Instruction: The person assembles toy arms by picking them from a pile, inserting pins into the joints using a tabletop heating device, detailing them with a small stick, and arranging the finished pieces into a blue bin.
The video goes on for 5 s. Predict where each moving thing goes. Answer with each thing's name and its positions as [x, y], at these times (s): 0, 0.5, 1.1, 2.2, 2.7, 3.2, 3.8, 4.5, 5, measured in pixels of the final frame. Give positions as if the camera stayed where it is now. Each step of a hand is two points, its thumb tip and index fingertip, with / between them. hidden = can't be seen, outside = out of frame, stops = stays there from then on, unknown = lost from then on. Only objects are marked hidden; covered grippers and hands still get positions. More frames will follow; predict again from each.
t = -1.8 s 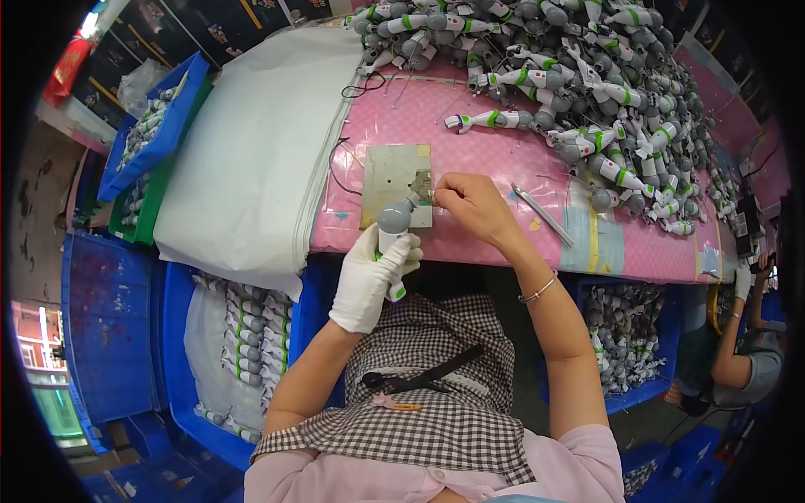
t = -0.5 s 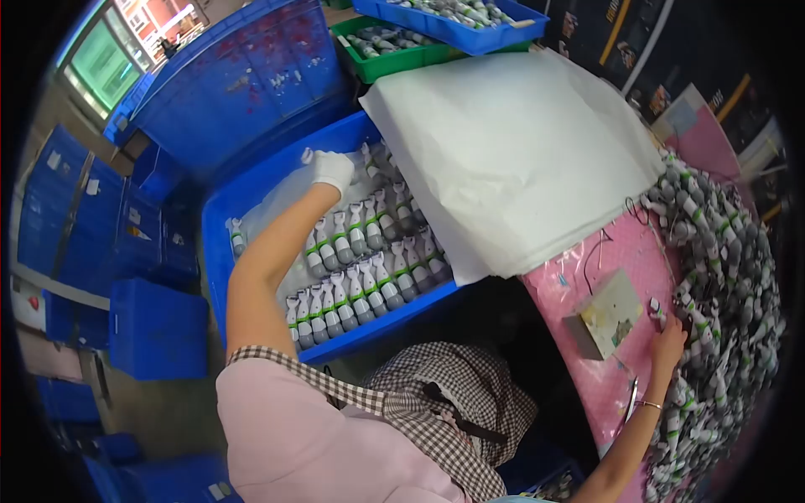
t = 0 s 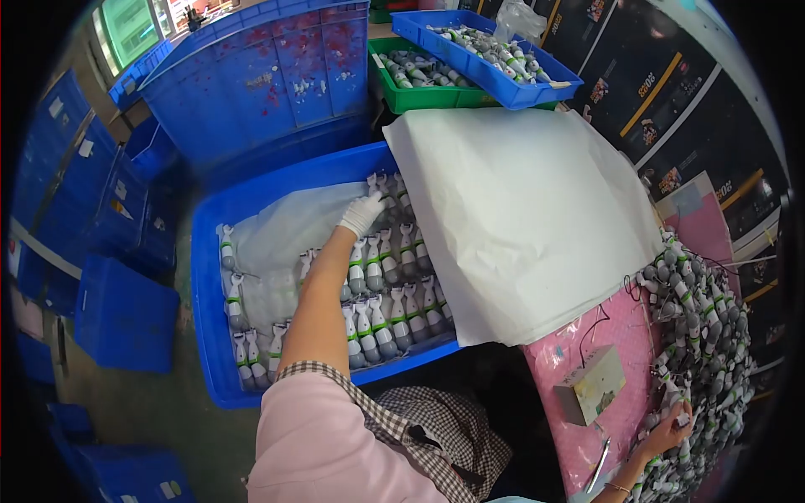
white, green and gray toy arm: [677, 405] [672, 398] [627, 391] [585, 426] [580, 443] [589, 432] [581, 426] [589, 428] [469, 319]
white, green and gray toy arm: [672, 392] [672, 392] [672, 392] [672, 392] [672, 392] [672, 392] [672, 392] [672, 392] [692, 400]
left hand: [378, 209]/[383, 202] [380, 216]/[386, 202] [634, 356]/[634, 351] [595, 393]/[602, 415] [592, 439]/[577, 439] [606, 418]/[593, 422] [581, 439]/[577, 421] [594, 435]/[586, 427] [473, 335]/[472, 306]
right hand: [682, 403]/[685, 403] [678, 424]/[678, 416] [620, 438]/[619, 408] [646, 430]/[643, 413] [612, 420]/[607, 415] [609, 417]/[610, 415] [608, 418]/[611, 416] [608, 418]/[610, 412] [666, 390]/[668, 385]

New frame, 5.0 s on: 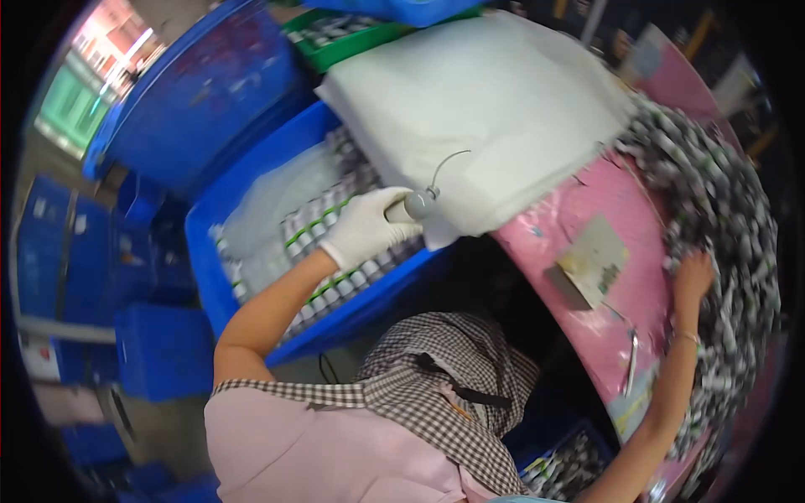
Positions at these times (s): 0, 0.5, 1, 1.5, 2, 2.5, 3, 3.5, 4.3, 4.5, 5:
white, green and gray toy arm: [400, 210] [306, 163] hidden hidden hidden hidden hidden hidden [322, 167] stops
white, green and gray toy arm: [719, 267] [750, 270] [645, 242] [595, 262] [575, 285] [571, 328] [576, 308] [581, 304] [575, 299] [531, 299] [279, 176]
left hand: [415, 227]/[410, 201] [320, 168]/[321, 171] [360, 145]/[359, 132] [585, 217]/[600, 222] [574, 233]/[604, 258] [588, 294]/[589, 314] [594, 300]/[584, 299] [600, 286]/[595, 292] [595, 288]/[598, 295] [557, 278]/[562, 289] [295, 184]/[298, 184]
right hand: [688, 263]/[689, 258] [752, 276]/[757, 269] [666, 285]/[663, 271] [603, 335]/[600, 289] [573, 348]/[585, 332] [654, 300]/[647, 285] [616, 293]/[609, 293] [614, 290]/[606, 298] [620, 292]/[614, 302] [628, 284]/[622, 283] [663, 340]/[662, 330]

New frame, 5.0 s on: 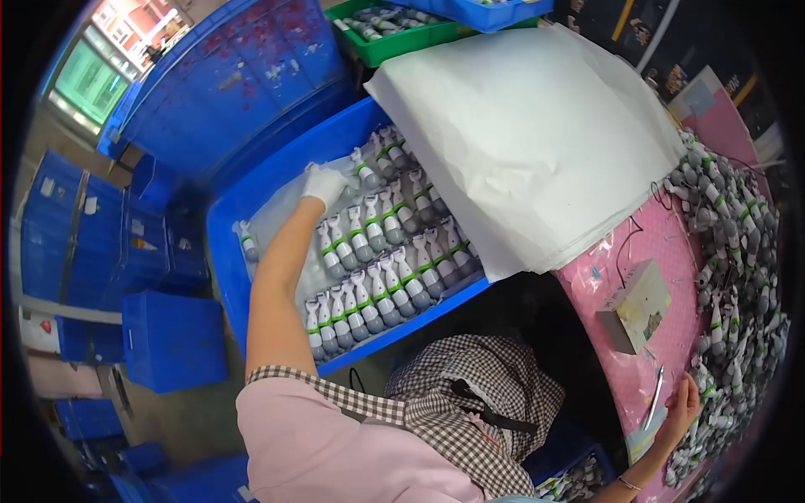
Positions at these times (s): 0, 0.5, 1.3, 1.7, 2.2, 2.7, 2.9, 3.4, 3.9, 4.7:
white, green and gray toy arm: hidden hidden [710, 336] [632, 389] [612, 373] stops
small wooden stick: [660, 358] [660, 358] [660, 358] [645, 369] [626, 381] [621, 383] [627, 378] [622, 379] stops
left hand: [335, 187]/[338, 187] [353, 188]/[359, 170] [682, 373]/[696, 332] [625, 388]/[618, 407] [603, 368]/[603, 388] [600, 364]/[604, 387] [601, 366]/[602, 386] [601, 362]/[607, 385] [601, 361]/[605, 382] [605, 366]/[617, 384]
right hand: [685, 382]/[685, 372] [701, 372]/[698, 368] [717, 347]/[714, 329] [666, 354]/[671, 355] [624, 389]/[631, 384] [622, 389]/[629, 384] [626, 388]/[632, 382] [621, 389]/[629, 382] stops

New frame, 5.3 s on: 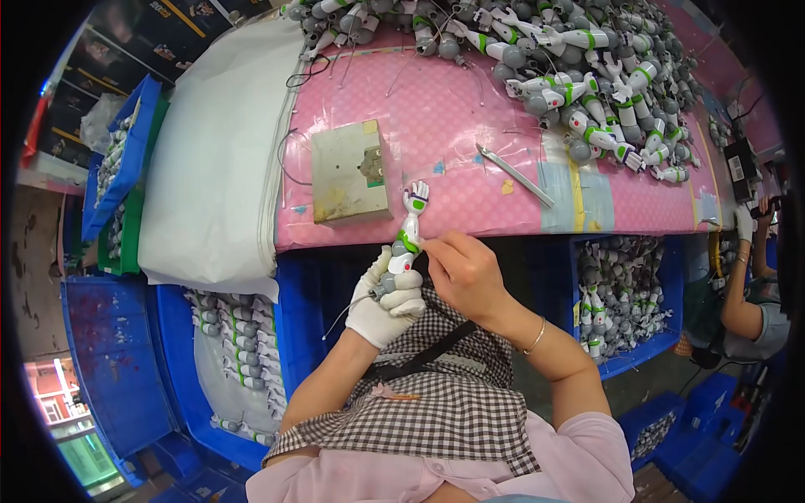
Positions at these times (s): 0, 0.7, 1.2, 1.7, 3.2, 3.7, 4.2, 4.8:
white, green and gray toy arm: [406, 243] [405, 243] [407, 241] [369, 265] [316, 259] [366, 282] [371, 275] [337, 238]
small wooden stick: [423, 241] [418, 239] [423, 233] [462, 165] stops
left hand: [383, 249]/[403, 251] [384, 250]/[397, 260] [384, 250]/[416, 243] [368, 299]/[357, 260] [291, 219]/[330, 199] [329, 236]/[378, 249] [370, 258]/[391, 254] [310, 201]/[353, 205]
right hand: [435, 255]/[426, 243] [435, 251]/[426, 242] [447, 242]/[438, 234] [445, 187]/[437, 182] [389, 185]/[373, 180] [418, 155]/[403, 153] [396, 177]/[393, 179] [388, 168]/[391, 185]

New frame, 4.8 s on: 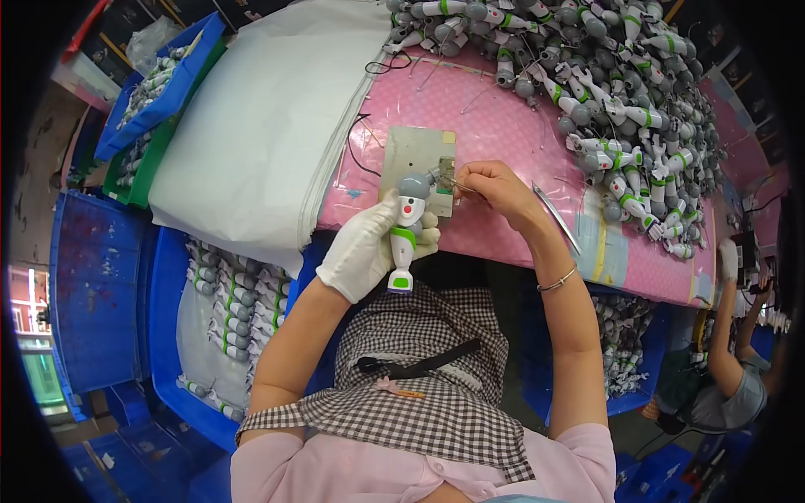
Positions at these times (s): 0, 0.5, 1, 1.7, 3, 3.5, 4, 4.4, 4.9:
white, green and gray toy arm: [405, 231] [404, 226] [406, 227] [380, 203] [362, 181] [362, 192] [355, 205] [364, 206] [358, 211]
left hand: [392, 189]/[425, 205] [405, 189]/[428, 204] [371, 188]/[425, 197] [333, 177]/[393, 174] [291, 162]/[365, 146] [302, 168]/[364, 146] [321, 168]/[367, 162] [345, 166]/[371, 180] [336, 178]/[373, 176]
right hand: [461, 181]/[459, 197] [459, 181]/[459, 197] [490, 147]/[471, 156] [480, 191]/[472, 182] [476, 200]/[470, 193] [475, 200]/[469, 194] [476, 200]/[468, 194] [475, 200]/[469, 193] [517, 33]/[522, 17]

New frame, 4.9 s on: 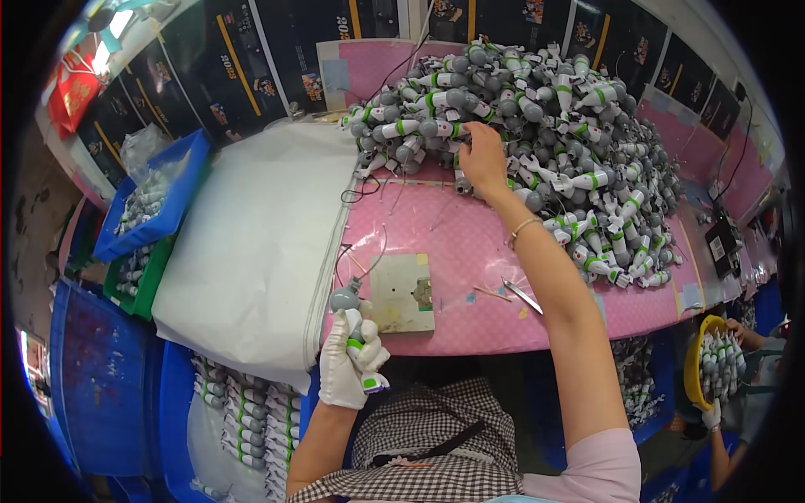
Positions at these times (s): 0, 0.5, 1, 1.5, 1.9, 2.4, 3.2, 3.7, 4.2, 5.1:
white, green and gray toy arm: [356, 338] [341, 332] [342, 350] [349, 360] [359, 361] [298, 373] [304, 384] [314, 390] [323, 386] [334, 378]
white, green and gray toy arm: [453, 131] [426, 151] [417, 295] [392, 338] [397, 341] [319, 281] [340, 258] stops
left hand: [333, 313]/[364, 308] [352, 337]/[349, 311] [366, 352]/[350, 330] [377, 360]/[357, 339] [386, 360]/[369, 343] [319, 369]/[302, 356] [276, 374]/[307, 357] [284, 373]/[320, 359] [297, 364]/[333, 354] [309, 359]/[340, 348]
right hand: [465, 144]/[467, 127] [438, 158]/[439, 138] [426, 318]/[418, 305] [406, 367]/[399, 341] [415, 366]/[394, 356] [313, 326]/[320, 291] [358, 368]/[346, 356] [392, 373]/[383, 367] [469, 335]/[467, 324] [485, 380]/[478, 369]

